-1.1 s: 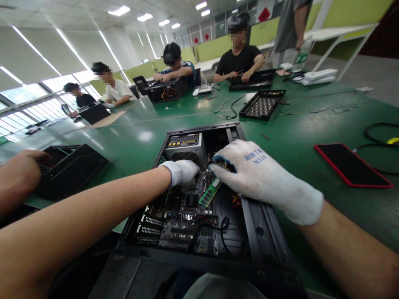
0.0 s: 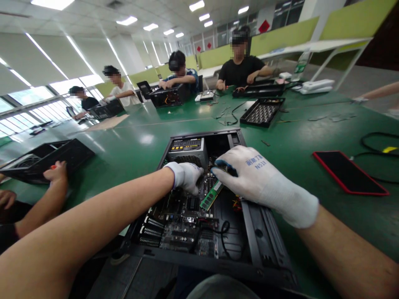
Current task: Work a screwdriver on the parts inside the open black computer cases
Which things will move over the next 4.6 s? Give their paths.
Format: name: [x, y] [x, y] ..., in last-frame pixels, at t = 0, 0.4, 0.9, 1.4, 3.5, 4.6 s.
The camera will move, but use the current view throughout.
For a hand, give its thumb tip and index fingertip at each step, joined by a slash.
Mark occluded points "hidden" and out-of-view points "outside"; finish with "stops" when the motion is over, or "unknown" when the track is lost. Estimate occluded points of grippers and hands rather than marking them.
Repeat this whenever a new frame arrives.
black computer case with dark motherboard and green RAM stick: [203, 203] [201, 201] [184, 185] [109, 161] [64, 171] [64, 171]
wide black computer case with blue motherboard: [168, 95] [168, 95] [168, 95] [168, 95] [180, 121] [178, 175]
left hand: [196, 195]/[200, 179] [207, 176]/[202, 176] unknown
right hand: [213, 170]/[218, 167] [242, 171]/[249, 151] [215, 173]/[228, 156] [127, 180]/[135, 168] [215, 202]/[215, 188] [224, 218]/[227, 196]

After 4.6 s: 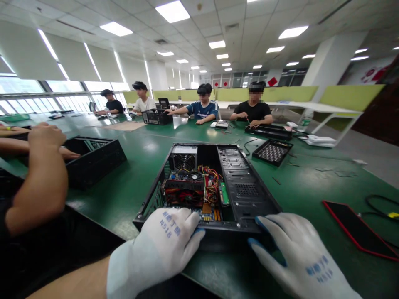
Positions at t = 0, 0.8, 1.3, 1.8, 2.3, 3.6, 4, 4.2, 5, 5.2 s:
wide black computer case with blue motherboard: [206, 191] [217, 225] [215, 232] stops
small black CPU fan with silver heatsink: [195, 177] [195, 177] [200, 195] [201, 191] [210, 182] [220, 177] stops
left hand: [201, 233]/[199, 224] [198, 266]/[197, 254] [197, 196]/[193, 194] [197, 181]/[192, 186] [196, 187]/[191, 189] [203, 211]/[207, 202] [200, 209]/[203, 199] stops
right hand: [252, 243]/[256, 221] [264, 255]/[257, 233] [200, 206]/[205, 193] [203, 201]/[207, 185] [206, 183]/[214, 175] [245, 198]/[238, 187] [244, 202]/[237, 190] [243, 202]/[237, 191] stops

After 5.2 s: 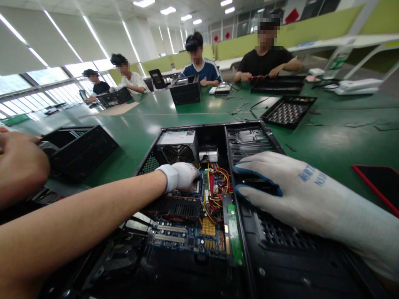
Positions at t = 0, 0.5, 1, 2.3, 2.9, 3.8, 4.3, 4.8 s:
wide black computer case with blue motherboard: [207, 216] [207, 216] [207, 216] [127, 211] [89, 187] [42, 157] stops
black computer case with dark motherboard and vented front: [186, 91] [186, 91] [186, 91] [186, 91] [186, 91] [203, 122] [219, 156] [240, 199]
right hand: [238, 189]/[235, 173] [238, 190]/[234, 173] [237, 191]/[234, 173] [209, 197]/[220, 160] unknown

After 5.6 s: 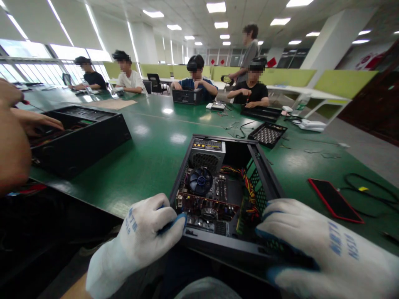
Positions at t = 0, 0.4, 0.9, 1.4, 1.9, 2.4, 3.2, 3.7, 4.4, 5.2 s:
round dark blue CPU fan: [201, 180] [201, 180] [196, 180] [201, 174] [234, 170] [236, 170] [256, 167] [266, 167] [262, 170] [256, 169]
left hand: [180, 214]/[170, 229] [179, 212]/[169, 229] [179, 213]/[170, 229] [178, 212]/[170, 231] [178, 212]/[170, 229] [178, 212]/[170, 228] [214, 182]/[216, 175] [206, 191]/[212, 179] [205, 186]/[209, 182] [204, 188]/[208, 181]
right hand: [270, 266]/[258, 229] [207, 180]/[207, 166] [201, 175]/[199, 167] [207, 166]/[202, 163] [241, 164]/[244, 167] [228, 156]/[234, 156] [248, 167]/[246, 165] [251, 168]/[248, 167] stops

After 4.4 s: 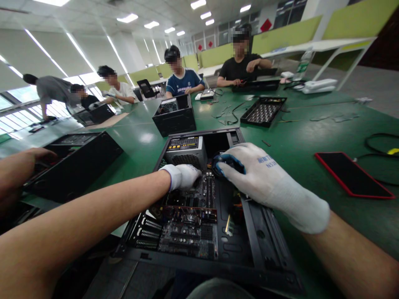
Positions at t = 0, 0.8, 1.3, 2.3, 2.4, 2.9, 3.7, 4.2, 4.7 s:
black computer case with dark motherboard and vented front: [201, 206] [201, 206] [201, 206] [201, 206] [201, 206] [201, 206] [202, 206] [156, 185] [98, 172]
left hand: [190, 188]/[197, 182] [191, 190]/[196, 181] [191, 191]/[196, 181] [193, 193]/[196, 181] [191, 192]/[196, 181] [191, 192]/[194, 181] [198, 183]/[198, 176] [146, 244]/[140, 251] [162, 212]/[162, 216]
right hand: [218, 163]/[221, 162] [218, 163]/[221, 163] [219, 164]/[221, 163] [219, 163]/[221, 164] [219, 164]/[221, 164] [218, 164]/[221, 164] [245, 170]/[250, 148] [187, 164]/[190, 148] [125, 166]/[132, 155]

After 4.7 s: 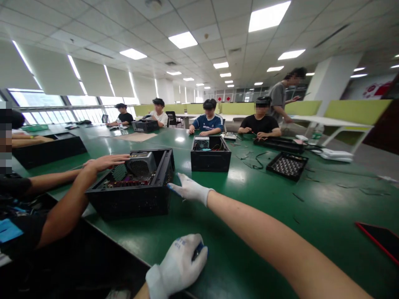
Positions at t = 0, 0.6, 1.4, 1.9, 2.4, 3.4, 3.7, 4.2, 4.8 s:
black computer case with dark motherboard and vented front: [134, 183] [103, 173] stops
black computer case with green motherboard: [210, 154] [208, 154] [212, 166] [238, 209] [261, 253] [269, 257] [270, 259] [271, 258] [255, 265]
round turquoise CPU fan: hidden hidden [209, 159] [209, 159] [209, 159] [267, 211] [260, 207] [260, 206] [255, 205]
left hand: [204, 246]/[202, 252] [199, 249]/[198, 253] [197, 244]/[196, 250] [195, 240]/[199, 235] outside outside outside outside [245, 240]/[246, 229]
right hand: [171, 186]/[175, 176] [215, 163]/[217, 155] [217, 169]/[222, 165] [257, 245]/[268, 247] outside [273, 232]/[280, 232] [264, 216]/[269, 216] [263, 215]/[267, 207] [273, 217]/[272, 210]

